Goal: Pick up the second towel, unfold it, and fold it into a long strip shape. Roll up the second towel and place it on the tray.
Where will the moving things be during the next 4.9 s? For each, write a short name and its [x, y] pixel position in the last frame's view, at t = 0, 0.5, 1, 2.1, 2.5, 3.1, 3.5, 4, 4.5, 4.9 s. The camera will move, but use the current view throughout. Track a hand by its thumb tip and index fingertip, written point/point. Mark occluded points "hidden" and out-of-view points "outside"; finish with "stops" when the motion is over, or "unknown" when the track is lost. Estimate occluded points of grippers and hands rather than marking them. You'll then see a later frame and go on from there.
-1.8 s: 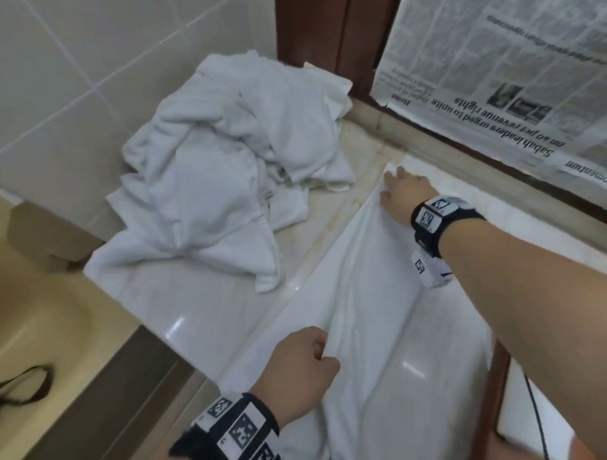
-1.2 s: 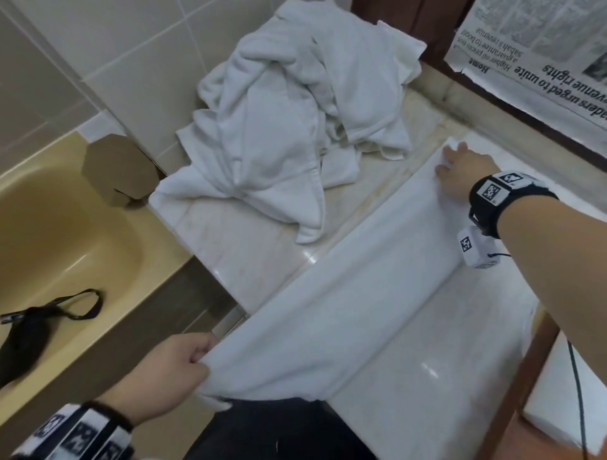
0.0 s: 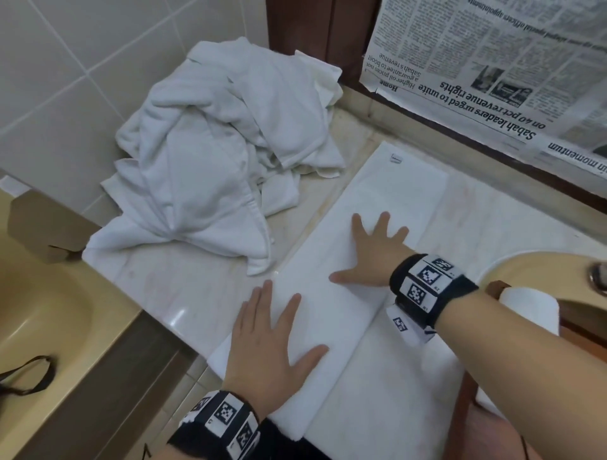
white hand towel: [334, 280] [338, 280] [348, 271] [342, 281] [344, 276] [348, 267] [353, 259] [356, 251] [362, 242] [368, 232]
left hand: [325, 350]/[298, 298] [320, 355]/[293, 297] [292, 395]/[292, 318] [259, 383]/[263, 380] [271, 376]/[264, 374] [278, 365]/[271, 356] [289, 348]/[277, 344] [298, 331]/[286, 323] [301, 323]/[292, 310] [320, 284]/[313, 276]
right hand: [329, 278]/[359, 216] [339, 241]/[356, 182] [351, 242]/[366, 186] [311, 418]/[300, 399] [305, 403]/[302, 393] [317, 381]/[310, 368] [319, 381]/[325, 383] [316, 369]/[324, 353] [344, 341]/[342, 336] [355, 316]/[354, 303]

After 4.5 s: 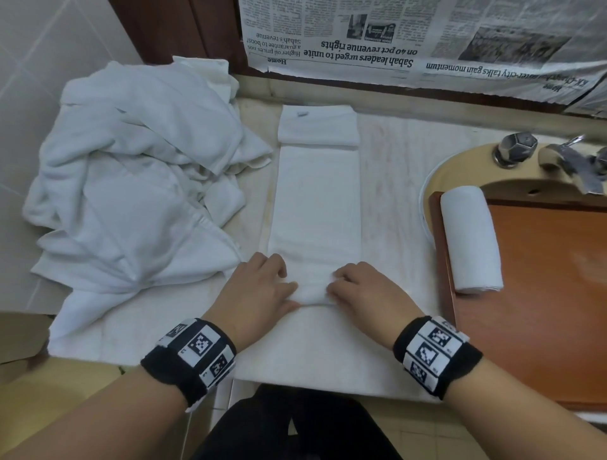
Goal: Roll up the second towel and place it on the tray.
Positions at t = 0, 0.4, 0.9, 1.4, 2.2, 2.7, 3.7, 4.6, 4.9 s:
white hand towel: [317, 211] [318, 200] [319, 194] [320, 182] [325, 219] [326, 212] [332, 220] [335, 237] [336, 233]
left hand: [297, 303]/[285, 297] [298, 262]/[289, 259] [295, 273]/[290, 253] [299, 234]/[296, 231] [303, 270]/[285, 255] [311, 274]/[301, 250] [323, 271]/[317, 245] [330, 278]/[323, 260] [327, 292]/[314, 271]
right hand: [339, 299]/[337, 296] [339, 275]/[334, 264] [344, 275]/[341, 259] [350, 270]/[341, 239] [349, 274]/[347, 260] [348, 274]/[347, 256] [347, 273]/[359, 262] [371, 317]/[365, 289] [370, 281]/[355, 266]

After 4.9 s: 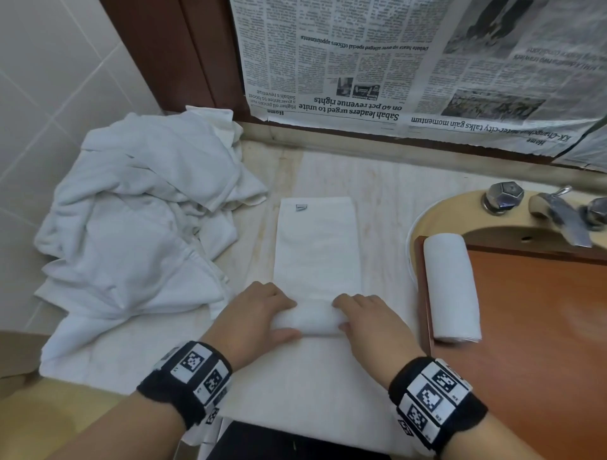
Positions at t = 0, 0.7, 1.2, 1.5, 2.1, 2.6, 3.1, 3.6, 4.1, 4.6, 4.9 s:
white hand towel: [317, 272] [327, 257] [329, 245] [332, 239] [328, 223] [330, 238] [334, 225] [338, 215] [337, 211] [361, 247] [403, 290]
left hand: [302, 331]/[294, 308] [307, 293]/[296, 268] [310, 256]/[301, 247] [318, 242]/[304, 235] [306, 217]/[293, 234] [311, 237]/[306, 229] [313, 204]/[304, 210] [313, 190]/[312, 200] [315, 187]/[305, 199] [368, 192]/[363, 186] [401, 203]/[391, 218]
right hand: [348, 322]/[334, 306] [344, 293]/[342, 277] [355, 277]/[348, 253] [343, 272]/[349, 248] [348, 230]/[350, 221] [344, 245]/[349, 236] [350, 235]/[360, 223] [360, 209]/[363, 206] [358, 201]/[366, 202] [361, 274]/[370, 226] [400, 283]/[399, 291]

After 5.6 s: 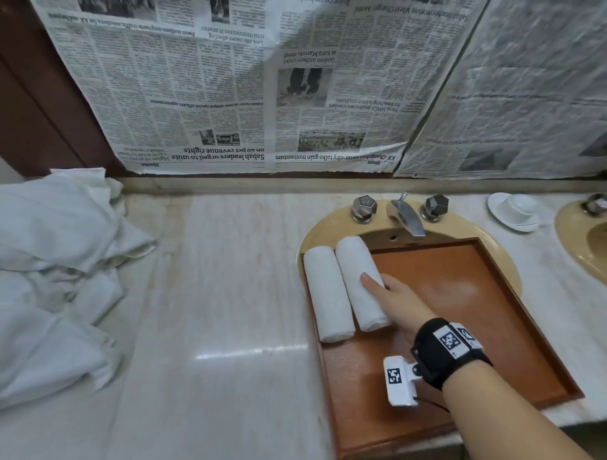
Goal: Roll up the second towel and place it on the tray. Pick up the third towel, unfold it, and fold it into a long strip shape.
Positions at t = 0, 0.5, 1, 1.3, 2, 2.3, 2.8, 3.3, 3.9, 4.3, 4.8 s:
white hand towel: hidden hidden hidden hidden hidden hidden [23, 403] outside outside outside outside

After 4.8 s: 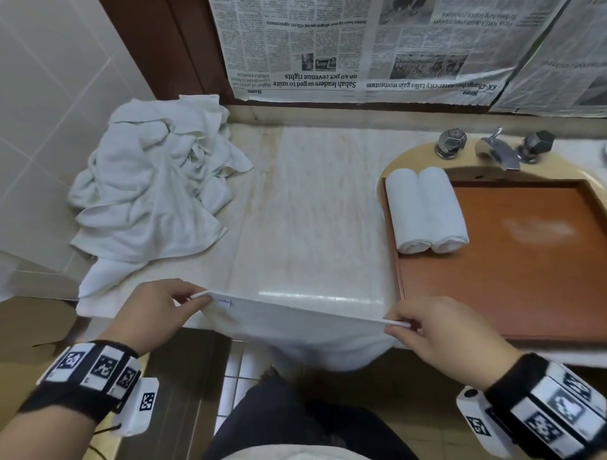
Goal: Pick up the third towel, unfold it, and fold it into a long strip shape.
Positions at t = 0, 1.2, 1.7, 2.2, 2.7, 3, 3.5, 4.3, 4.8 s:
white hand towel: [303, 334] [308, 204] [309, 207] [282, 192] [282, 208] [275, 229] [266, 246] [281, 238] [281, 236]
left hand: [209, 297]/[208, 300] [376, 206]/[363, 217] [382, 215]/[377, 223] [273, 192]/[273, 201] [273, 217]/[266, 225] [276, 261]/[282, 256] [202, 351]/[220, 335] [232, 298]/[225, 299] [228, 287]/[225, 285]
right hand: [385, 331]/[391, 340] [368, 126]/[374, 127] [375, 119]/[377, 121] [294, 110]/[299, 121] [278, 143]/[281, 142] [279, 146]/[281, 141] [282, 146]/[286, 141] [288, 143]/[288, 136] [283, 138]/[289, 138]

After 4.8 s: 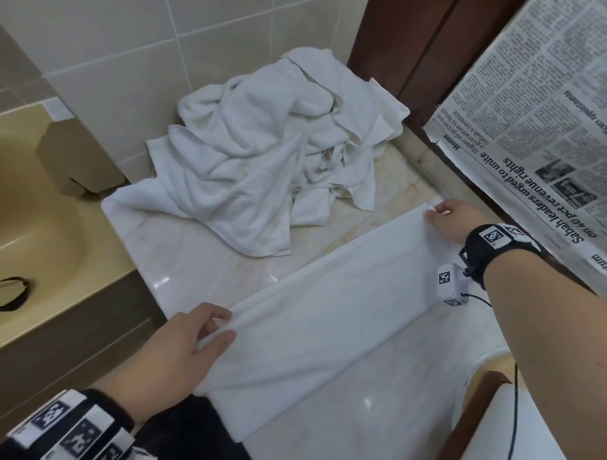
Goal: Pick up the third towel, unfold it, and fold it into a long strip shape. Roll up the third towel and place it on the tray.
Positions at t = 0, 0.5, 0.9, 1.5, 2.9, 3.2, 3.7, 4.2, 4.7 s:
white hand towel: [332, 318] [324, 319] [325, 317] [321, 314] [347, 301] [346, 310] [346, 314] [351, 308] [355, 306]
left hand: [232, 333]/[233, 326] [210, 311]/[207, 325] [286, 343]/[269, 297] [301, 379]/[274, 293] [198, 398]/[232, 369] [193, 368]/[216, 371] [218, 370]/[210, 362] [204, 396]/[225, 388] [253, 375]/[246, 370]
right hand: [429, 211]/[434, 214] [429, 202]/[434, 207] [377, 224]/[423, 197] [331, 274]/[374, 223] [238, 452]/[280, 387] outside/[249, 424] [255, 453]/[252, 447] [239, 445]/[250, 428] [265, 422]/[265, 400]

